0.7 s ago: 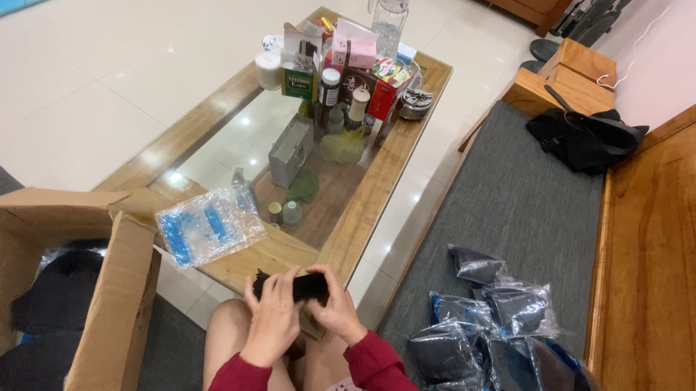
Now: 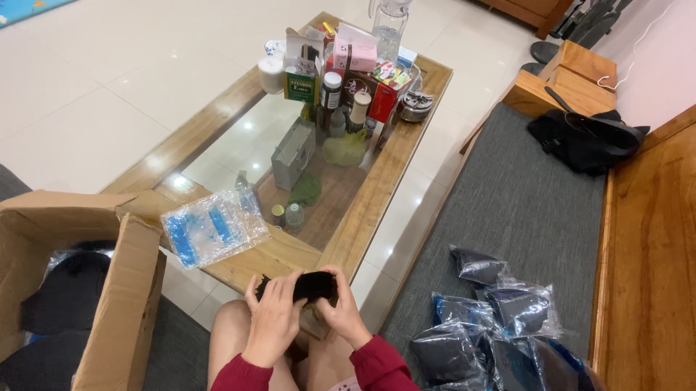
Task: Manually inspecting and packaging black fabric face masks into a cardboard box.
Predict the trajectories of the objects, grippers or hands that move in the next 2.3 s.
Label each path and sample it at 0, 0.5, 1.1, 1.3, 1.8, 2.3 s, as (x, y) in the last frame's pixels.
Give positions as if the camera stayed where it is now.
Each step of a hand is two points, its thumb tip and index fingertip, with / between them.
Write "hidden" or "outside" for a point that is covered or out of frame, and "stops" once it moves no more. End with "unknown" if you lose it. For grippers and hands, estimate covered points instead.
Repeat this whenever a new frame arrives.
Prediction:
left hand: (299, 301)/(301, 271) (294, 308)/(309, 276) (297, 316)/(317, 276) (299, 311)/(318, 274) (298, 307)/(310, 265) (301, 308)/(312, 271)

